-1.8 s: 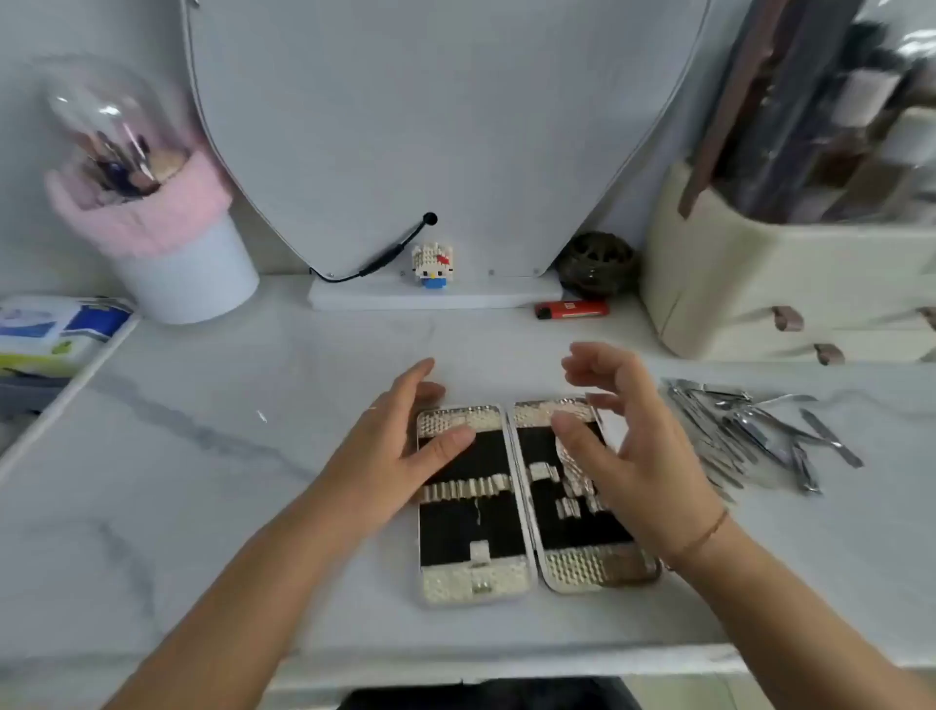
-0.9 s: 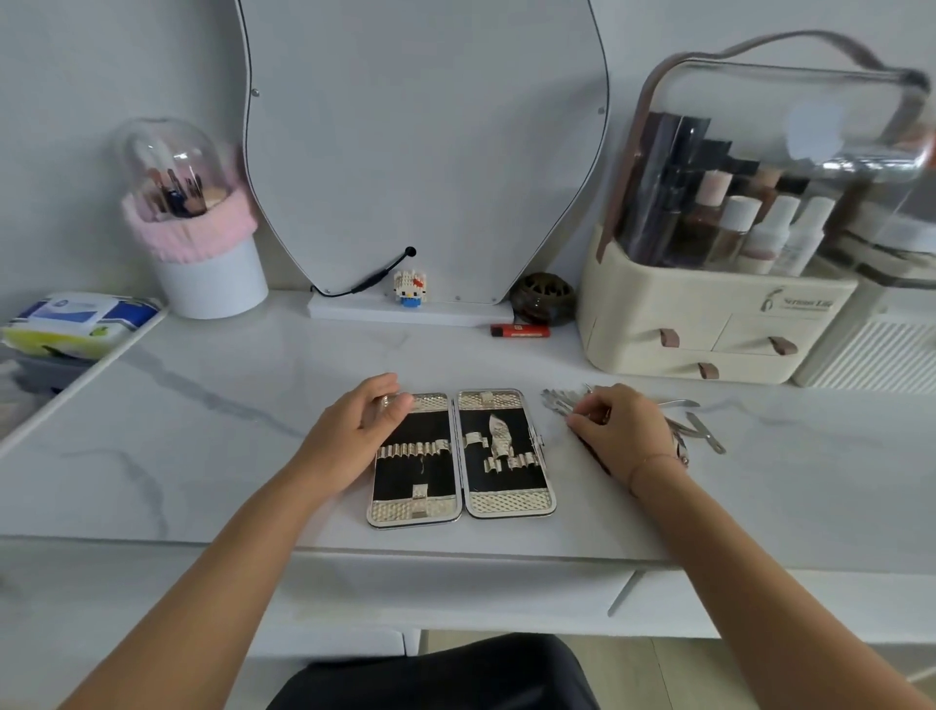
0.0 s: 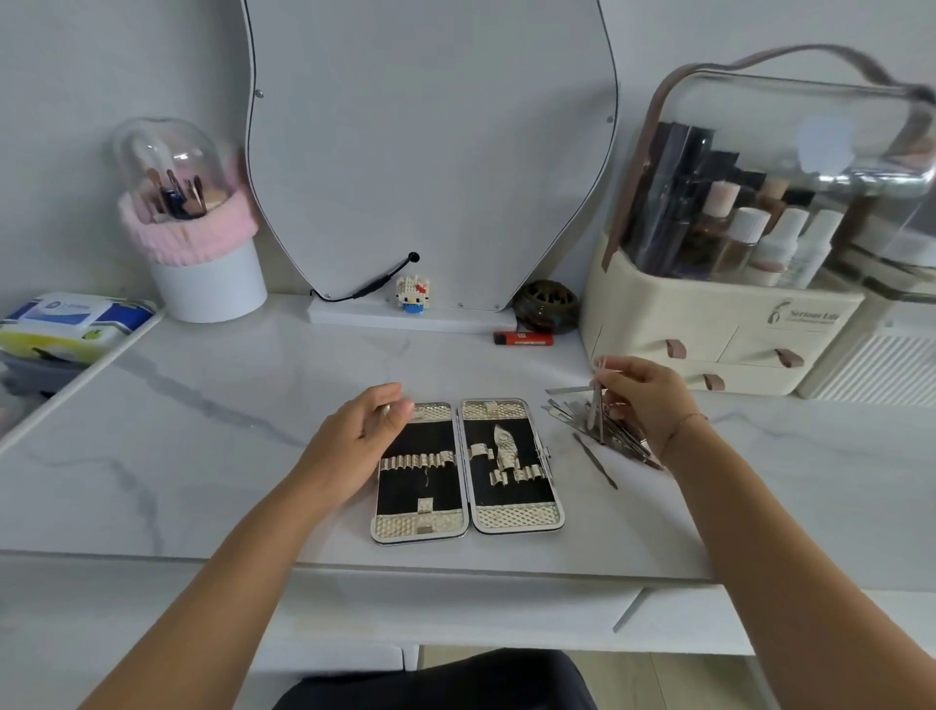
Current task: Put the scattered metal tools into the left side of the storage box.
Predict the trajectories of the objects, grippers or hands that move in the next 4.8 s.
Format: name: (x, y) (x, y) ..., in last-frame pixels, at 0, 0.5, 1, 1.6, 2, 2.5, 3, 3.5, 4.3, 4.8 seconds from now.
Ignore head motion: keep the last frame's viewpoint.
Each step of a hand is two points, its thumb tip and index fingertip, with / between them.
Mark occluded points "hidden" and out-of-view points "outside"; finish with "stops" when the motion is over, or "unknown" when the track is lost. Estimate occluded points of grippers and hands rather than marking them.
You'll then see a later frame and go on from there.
flat pointed metal tool: (597, 405) (596, 407) (617, 410) (602, 381) (592, 386) (465, 410) (425, 428) (424, 442) (423, 454) (423, 457)
left hand: (406, 402)/(405, 381) (588, 393)/(579, 380) (570, 389)/(565, 397) (588, 376)/(579, 381) (493, 367)/(493, 363) (399, 405)/(408, 395) stops
right hand: (598, 375)/(593, 366) (601, 379)/(594, 377) (613, 380)/(608, 376) (616, 357)/(608, 362) (605, 355)/(600, 366) (469, 376)/(465, 363) (426, 394)/(425, 388) (419, 404)/(419, 394) (426, 407)/(420, 402) (578, 434)/(599, 441)

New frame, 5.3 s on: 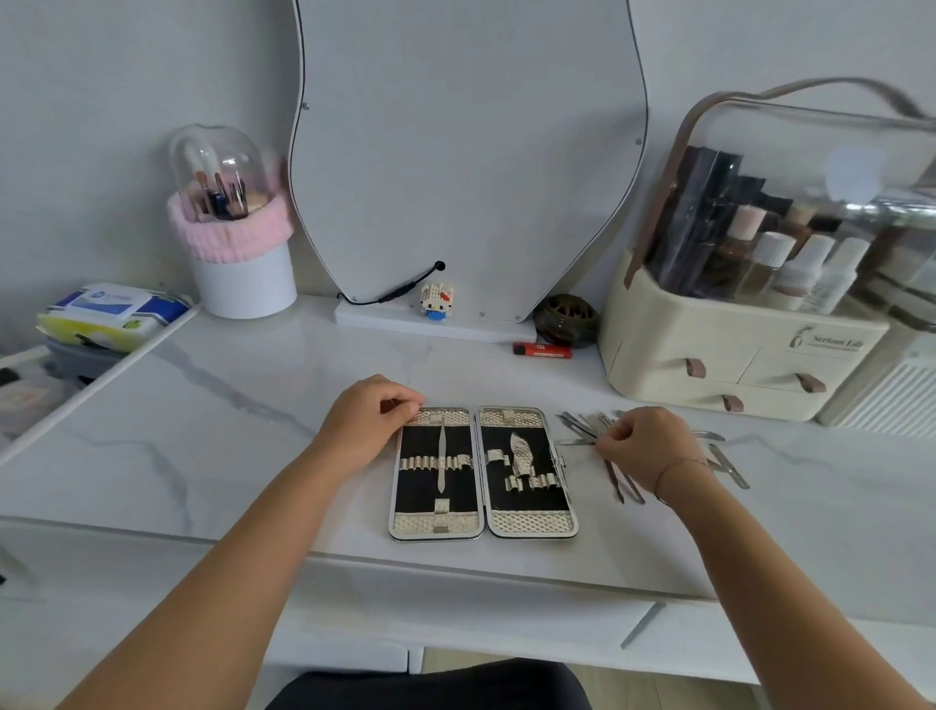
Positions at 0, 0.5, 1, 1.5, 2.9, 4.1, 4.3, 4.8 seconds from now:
thin metal pick: (626, 477) (471, 419) (447, 430) (443, 432) (448, 471) stops
flat metal cuticle pusher: hidden hidden hidden hidden (610, 470) (464, 379) (426, 394) (420, 433)
left hand: (415, 403)/(427, 398) (414, 401)/(425, 397) (415, 399)/(426, 396) (413, 399)/(427, 397) (418, 403)/(426, 404) (424, 378)/(425, 386) (409, 366)/(417, 371) (411, 371)/(417, 385)
right hand: (604, 439)/(615, 460) (472, 389)/(469, 378) (452, 391)/(457, 382) (456, 393)/(446, 392) (576, 437)/(575, 431) (471, 389)/(460, 389) (426, 397)/(422, 403) (399, 410)/(400, 414)

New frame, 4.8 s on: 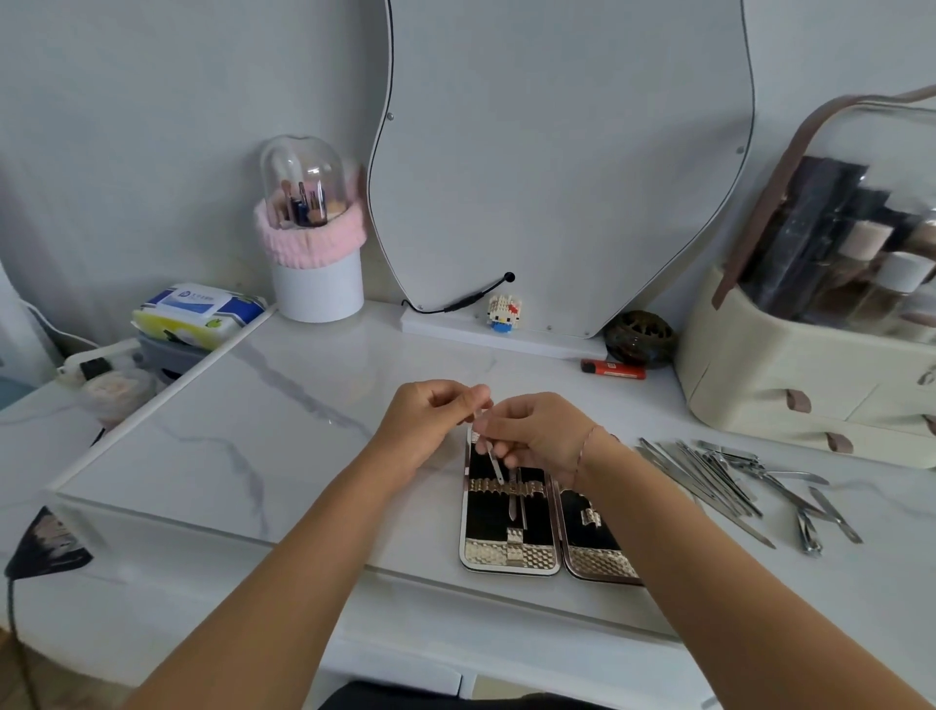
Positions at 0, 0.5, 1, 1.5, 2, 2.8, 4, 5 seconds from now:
flat metal cuticle pusher: (490, 451) (497, 450) (485, 451) (487, 466) (488, 471) (497, 500) stops
short metal cuticle knife: hidden hidden hidden hidden hidden hidden (684, 502) (742, 569)
left hand: (484, 387)/(489, 400) (477, 381)/(490, 401) (467, 373)/(486, 398) (465, 369)/(466, 371) (472, 435)/(476, 433) (484, 437)/(482, 438) (490, 428)/(484, 429) (488, 428)/(483, 427)
right hand: (471, 426)/(472, 431) (496, 410)/(494, 401) (479, 411)/(487, 407) (486, 411)/(484, 429) (493, 423)/(478, 427) (546, 427)/(525, 414) (690, 505)/(699, 514) (773, 643)/(762, 584)

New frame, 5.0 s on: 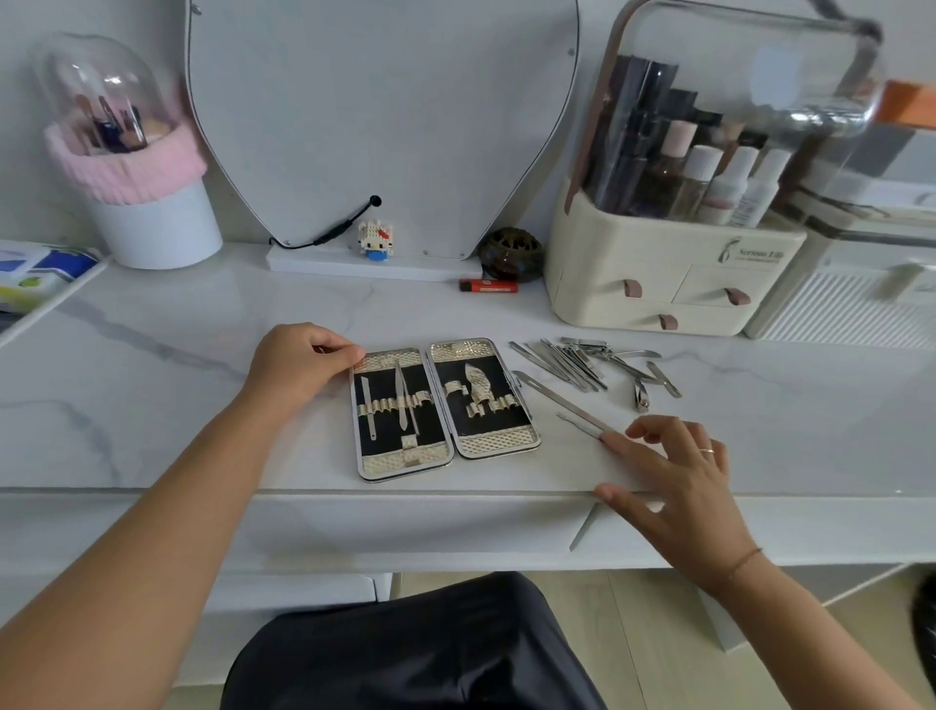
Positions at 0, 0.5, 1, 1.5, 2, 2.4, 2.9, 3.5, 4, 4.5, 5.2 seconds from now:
short metal cuticle knife: (582, 427) (575, 460) (596, 459) (392, 326) (347, 305) (338, 362) (332, 371) (333, 371) (340, 384) stops
left hand: (363, 349)/(358, 350) (364, 347)/(360, 349) (362, 348)/(358, 349) (363, 316)/(363, 336) (367, 343)/(368, 346) (328, 303)/(355, 332) (318, 295)/(341, 316) (316, 292)/(333, 313) (328, 298)/(345, 323) stops
right hand: (598, 475)/(602, 439) (601, 481)/(600, 466) (617, 480)/(609, 478) (430, 326)/(433, 338) (383, 298)/(380, 304) (369, 334)/(368, 333) (357, 349)/(356, 349) (387, 347)/(353, 351) (377, 363)/(354, 368) (384, 370)/(356, 376) (376, 358)/(356, 362)

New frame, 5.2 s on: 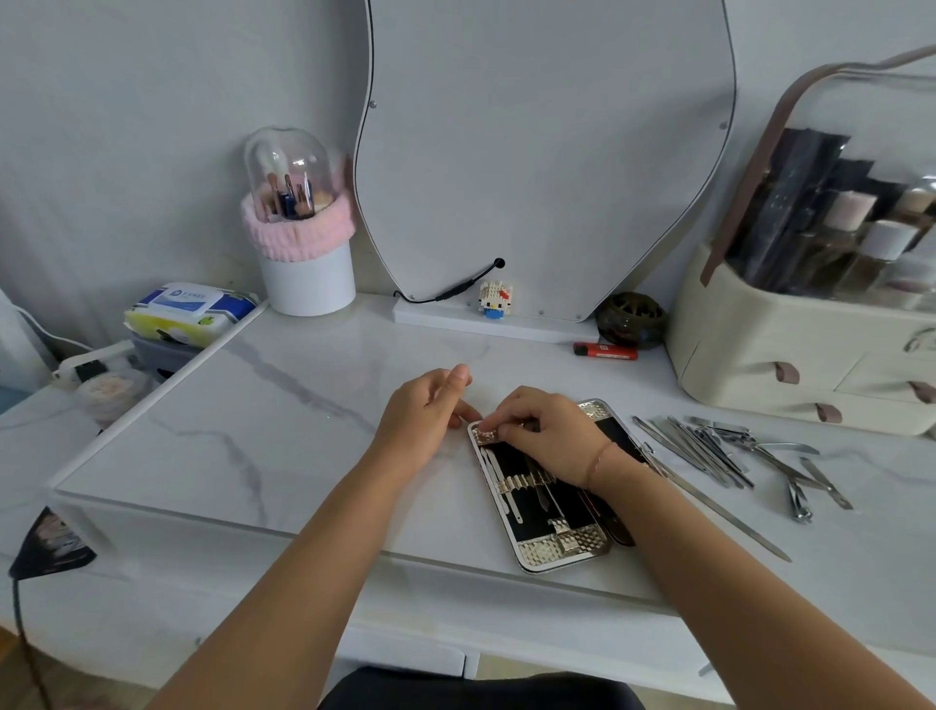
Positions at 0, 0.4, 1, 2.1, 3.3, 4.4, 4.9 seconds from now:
open manicure case: (575, 483) (557, 476) stops
long metal nail file: (721, 511) (721, 511) (713, 502) (537, 400) (546, 477) stops
slim metal manicure stick: hidden hidden hidden hidden hidden (669, 441) (627, 420)
left hand: (461, 362)/(474, 381) (460, 363)/(472, 382) (460, 361)/(478, 383) (467, 379)/(480, 399) stops
right hand: (498, 424)/(478, 426) (510, 394)/(486, 385) (682, 486)/(693, 491) (534, 385)/(533, 345) (527, 409)/(518, 404) (668, 434)/(685, 452) (623, 416)/(617, 397)

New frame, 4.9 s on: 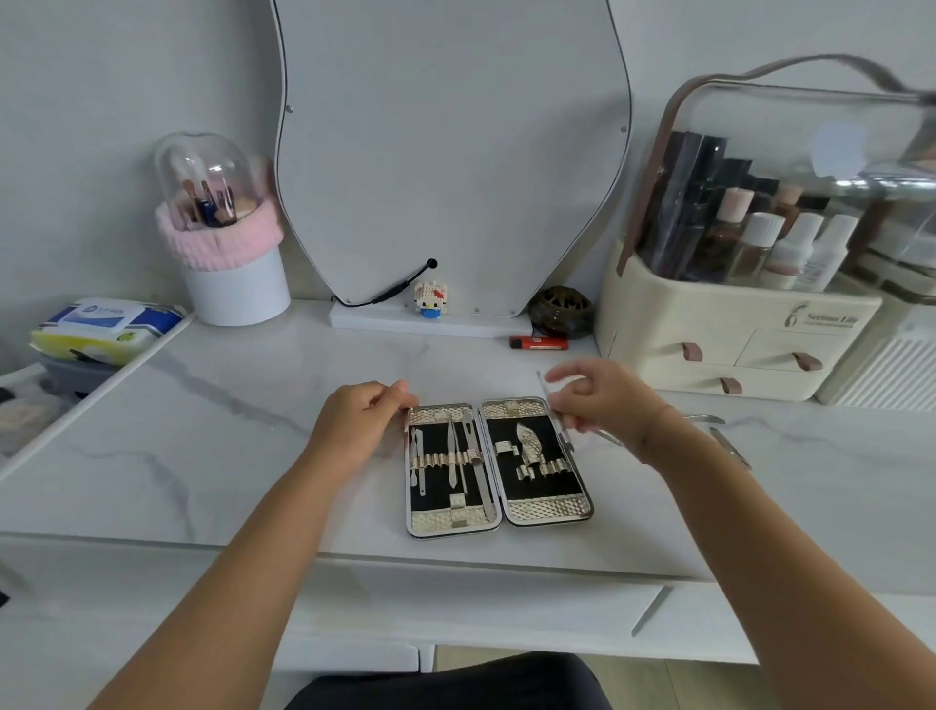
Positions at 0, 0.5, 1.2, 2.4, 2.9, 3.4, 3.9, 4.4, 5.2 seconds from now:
slim metal manicure stick: (553, 405) (429, 425) (429, 444) (432, 469) stops
slim metal scraper: hidden (589, 428) (589, 428) (589, 428) (586, 427) (589, 450) (656, 530) (668, 550) (440, 421)
right hand: (549, 402)/(543, 385) (430, 397)/(426, 384) (427, 403)/(421, 406) (575, 413)/(578, 417) (581, 415)/(584, 424) (592, 436)/(587, 446) (636, 579)/(633, 535) (640, 573)/(652, 567) (438, 380)/(442, 374)

